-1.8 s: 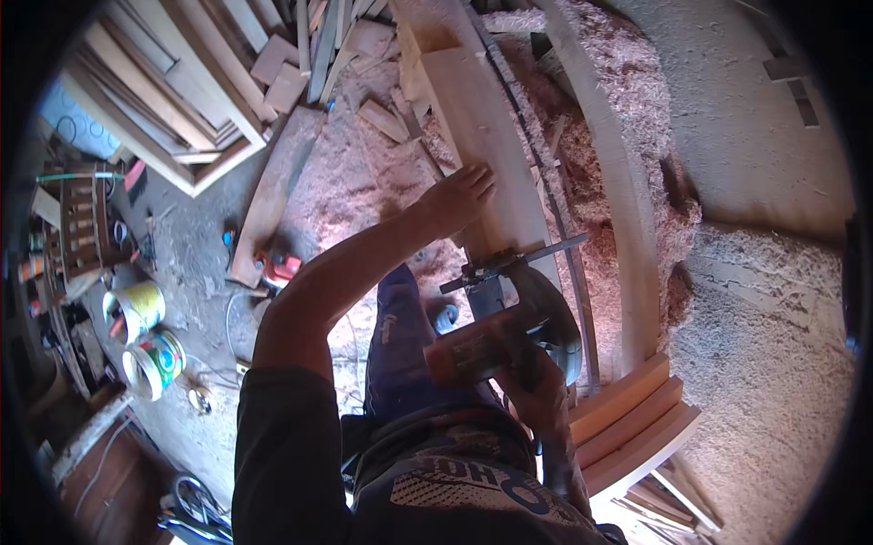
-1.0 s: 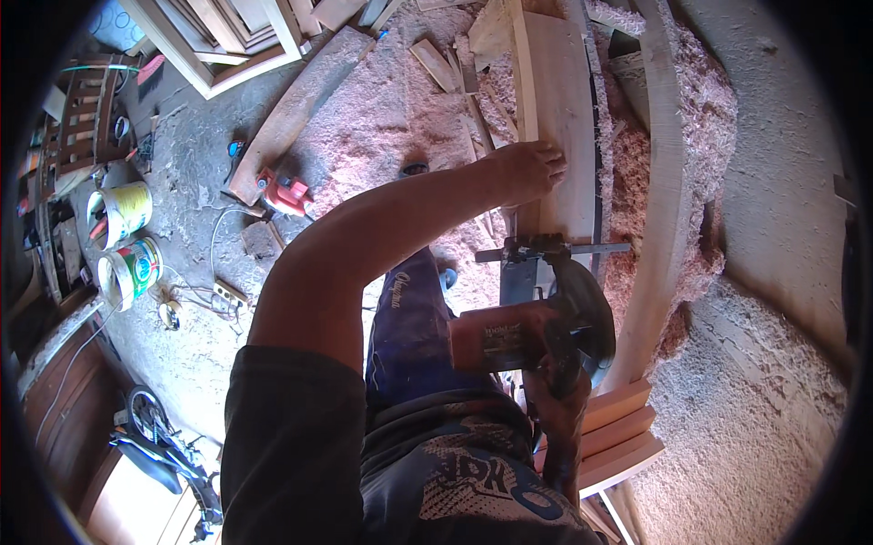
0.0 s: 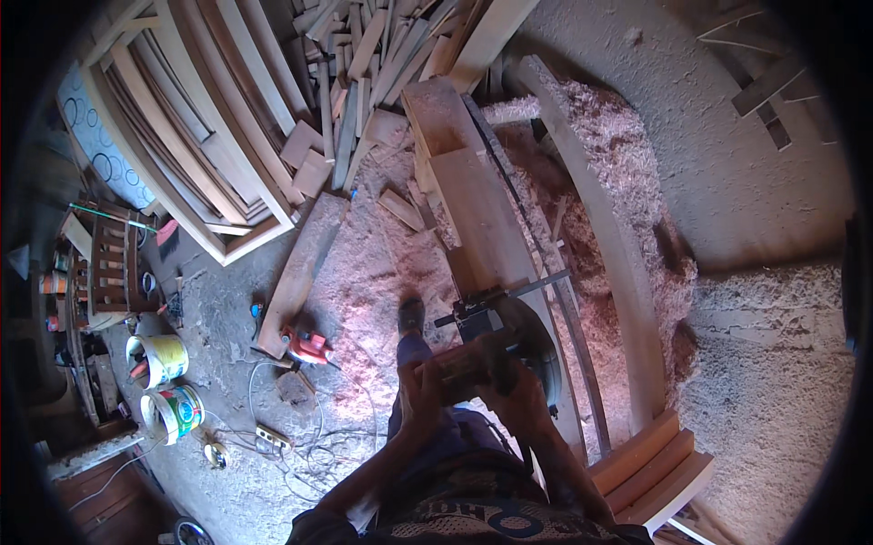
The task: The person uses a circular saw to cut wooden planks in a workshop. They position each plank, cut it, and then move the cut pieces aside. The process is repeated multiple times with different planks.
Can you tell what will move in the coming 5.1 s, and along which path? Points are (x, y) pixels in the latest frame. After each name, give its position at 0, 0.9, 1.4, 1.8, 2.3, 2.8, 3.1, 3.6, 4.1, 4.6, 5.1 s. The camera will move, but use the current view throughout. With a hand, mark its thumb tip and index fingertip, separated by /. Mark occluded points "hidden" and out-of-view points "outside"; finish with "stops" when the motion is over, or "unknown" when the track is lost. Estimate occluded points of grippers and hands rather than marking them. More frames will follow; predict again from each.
red circular saw with edge guide: (494, 357) (430, 179) (410, 135) (465, 125) (600, 407) (608, 449) (594, 435) (550, 492) (516, 541) (546, 534) (593, 470)
pale wooden plank: (480, 225) (480, 225) (480, 225) (480, 225) (479, 250) (396, 296) (346, 227) (355, 219) (362, 212) (368, 207) (368, 207)
reddish wooden plank: (634, 450) (634, 450) (634, 450) (634, 450) (634, 450) (634, 450) (634, 450) (634, 450) (624, 462) (585, 400) (483, 297)
left hand: (430, 366)/(421, 364) (365, 193)/(364, 199) (351, 147)/(350, 155) (352, 174)/(358, 171) (483, 293)/(478, 295) (389, 310)/(390, 321) (349, 229)/(341, 227) (561, 247)/(558, 245) (609, 457)/(605, 449) (569, 387)/(558, 385) (468, 307)/(466, 311)
right hand: (481, 389)/(492, 365) (411, 188)/(428, 178) (397, 140)/(407, 137) (464, 151)/(474, 131) (599, 435)/(610, 402) (608, 477)/(629, 438) (571, 463)/(592, 446) (519, 503)/(540, 495) outside outside (583, 496)/(613, 473)

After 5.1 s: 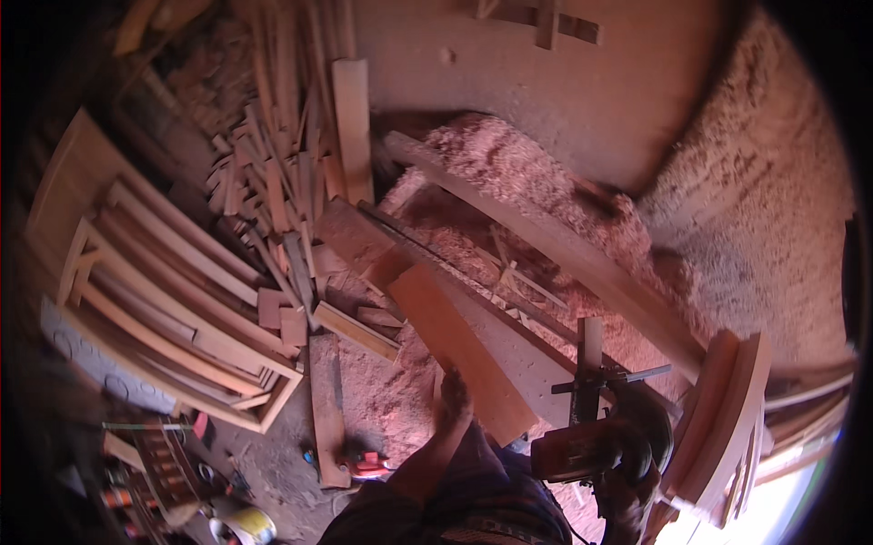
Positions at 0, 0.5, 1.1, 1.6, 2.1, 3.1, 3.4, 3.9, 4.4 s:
red circular saw with edge guide: (603, 436) (617, 426) (529, 440) (514, 427) (504, 422) (396, 331) (363, 300) (333, 267) (378, 258)
reddish wooden plank: (461, 352) (441, 316) (438, 319) (432, 311) (428, 309) (411, 323) stops
left hand: (457, 366)/(461, 368) (430, 326)/(443, 332) (412, 371)/(413, 342) (460, 357)/(468, 339) (451, 356)/(463, 337) (360, 363)/(375, 365) (329, 331)/(346, 333) (300, 298)/(315, 302) (345, 321)/(355, 317)
right hand: (605, 464)/(627, 427) (625, 457)/(633, 419) (539, 480)/(540, 444) (518, 460)/(521, 436) (512, 455)/(515, 429) (389, 349)/(395, 329) (351, 314)/(362, 297) (324, 276)/(330, 265) (393, 285)/(392, 265)

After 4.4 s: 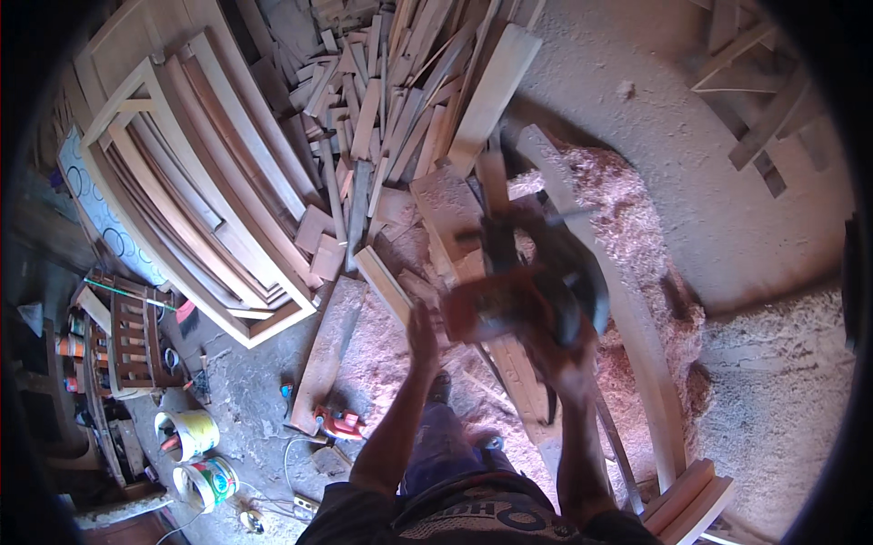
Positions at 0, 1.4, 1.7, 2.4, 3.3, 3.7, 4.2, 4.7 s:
red circular saw with edge guide: (525, 289) (600, 528) outside outside outside (582, 541) (626, 525) (626, 516)
orange-brown wooden plank: (700, 510) (700, 510) (700, 510) (680, 542) (589, 444) (532, 382) (523, 389) (502, 345)
left hand: (420, 307)/(430, 305) (450, 276)/(450, 265) (555, 312)/(548, 308) (666, 531)/(653, 513) (557, 409)/(541, 421) (498, 386)/(495, 376) (505, 405)/(505, 409) (497, 365)/(493, 368)
right hand: (531, 328)/(535, 304) outside/(597, 537) outside outside outside outside outside/(639, 520) (623, 540)/(641, 512)

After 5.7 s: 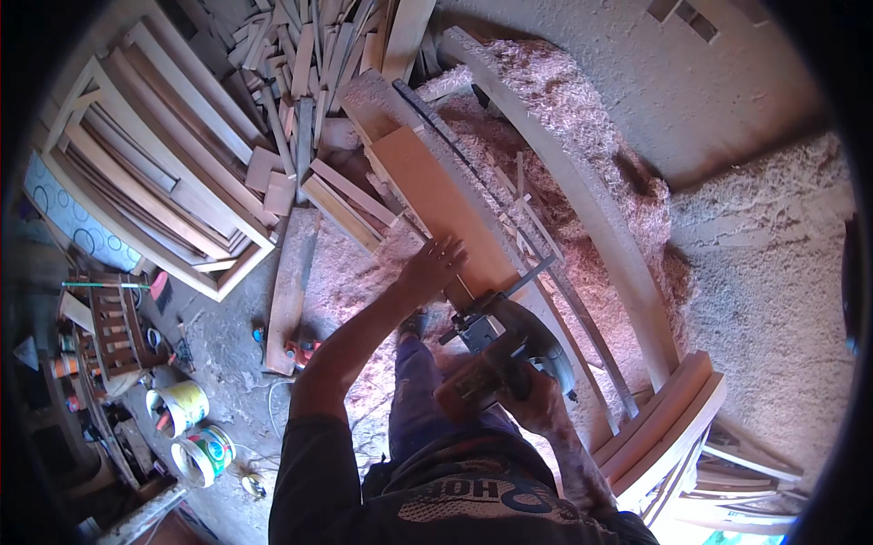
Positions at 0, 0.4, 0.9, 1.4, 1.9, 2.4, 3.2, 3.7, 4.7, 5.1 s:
red circular saw with edge guide: (502, 357) (497, 358) (497, 353) (469, 310) (415, 232) (370, 159) (425, 134) (581, 384) (579, 402) (540, 458)
orange-brown wooden plank: (439, 211) (443, 210) (447, 210) (425, 179) (425, 179) (425, 179) (425, 179) (449, 224) (352, 240) (330, 245)
left hand: (451, 277)/(467, 253) (455, 266)/(466, 249) (453, 264)/(468, 248) (424, 250)/(420, 218) (364, 262)/(381, 264) (315, 188)/(338, 189) (357, 217)/(373, 223) (457, 242)/(456, 254) (335, 173)/(330, 167) (505, 170)/(503, 158)
right hand: (501, 396)/(510, 366) (495, 399)/(505, 366) (496, 396)/(503, 367) (464, 344)/(474, 318) (407, 253)/(415, 228) (352, 167)/(367, 156) (427, 158)/(438, 132) (578, 407)/(590, 380) (570, 427)/(589, 408) (519, 468)/(535, 464)

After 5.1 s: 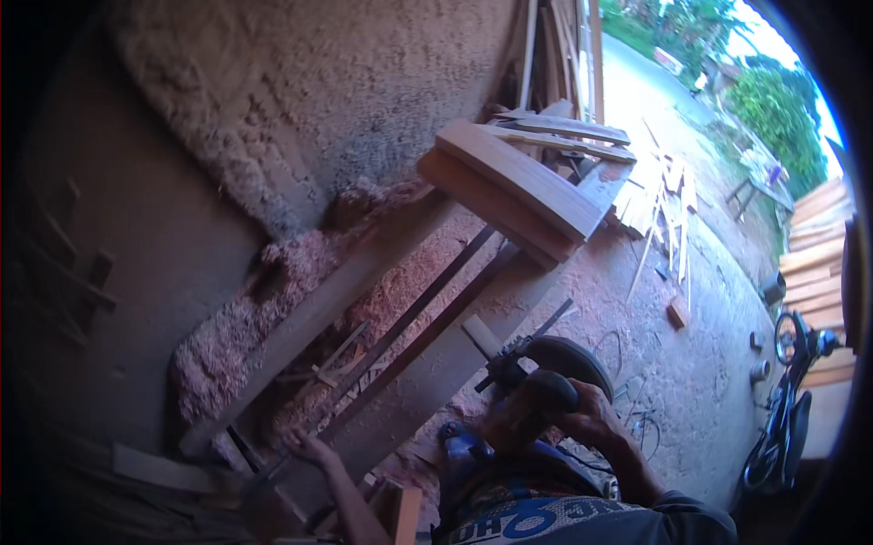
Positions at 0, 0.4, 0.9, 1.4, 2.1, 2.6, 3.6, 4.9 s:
red circular saw with edge guide: (539, 391) (613, 372) (659, 361) (640, 355) (509, 396) (476, 365) (457, 398) (445, 449)
light brown wooden plank: (518, 177) (518, 177) (518, 176) (479, 239) (366, 454) (378, 457) (355, 476) (338, 502)
left hand: (290, 431)/(281, 428) (477, 232)/(479, 239) (520, 186)/(510, 197) (462, 264)/(457, 264) (394, 463)/(407, 455) (402, 462)/(413, 432) (377, 508)/(379, 504) (385, 465)/(371, 457)
right hand: (548, 419)/(548, 388) (607, 393)/(609, 377) (639, 373)/(638, 370) (631, 373)/(633, 363) (536, 403)/(521, 376) (512, 356)/(467, 342) (501, 399)/(472, 388) (478, 448)/(451, 441)

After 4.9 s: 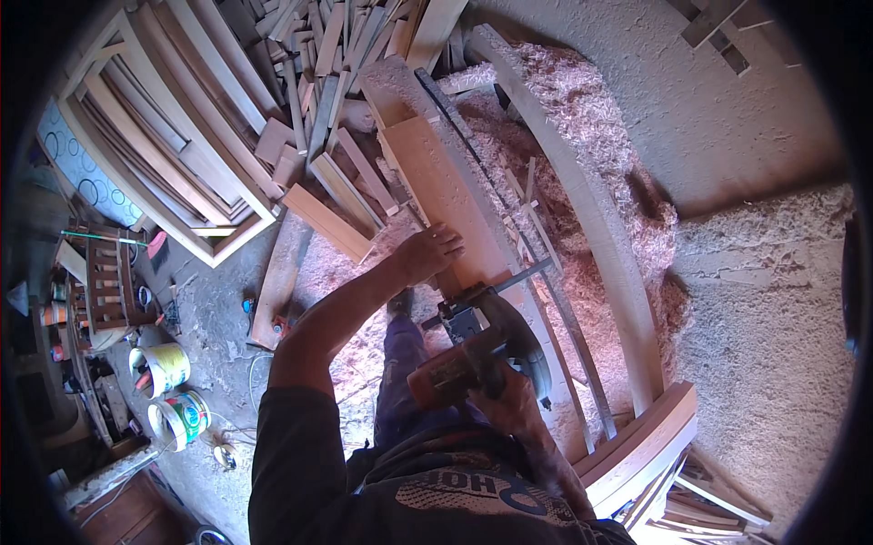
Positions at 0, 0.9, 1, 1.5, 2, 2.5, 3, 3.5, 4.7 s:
red circular saw with edge guide: (477, 354) (399, 187) (388, 169) (349, 89) (472, 170) (581, 402) (564, 408) (527, 466) outside
light brown wooden plank: (439, 202) (330, 40) (330, 40) (330, 40) (330, 40) (448, 213) (352, 229) (393, 232) hidden
left hand: (445, 260)/(459, 248) (333, 211)/(355, 212) (325, 195)/(346, 195) (294, 111)/(312, 113) (376, 231)/(393, 246) (439, 240)/(432, 251) (346, 230)/(345, 241) (452, 153)/(453, 146) (632, 433)/(618, 417)
right hand: (471, 392)/(482, 362) (383, 202)/(396, 187) (373, 181)/(387, 168) (337, 93)/(347, 92) (478, 199)/(487, 176) (582, 429)/(600, 390) (566, 441)/(595, 406) (508, 478)/(524, 471) outside

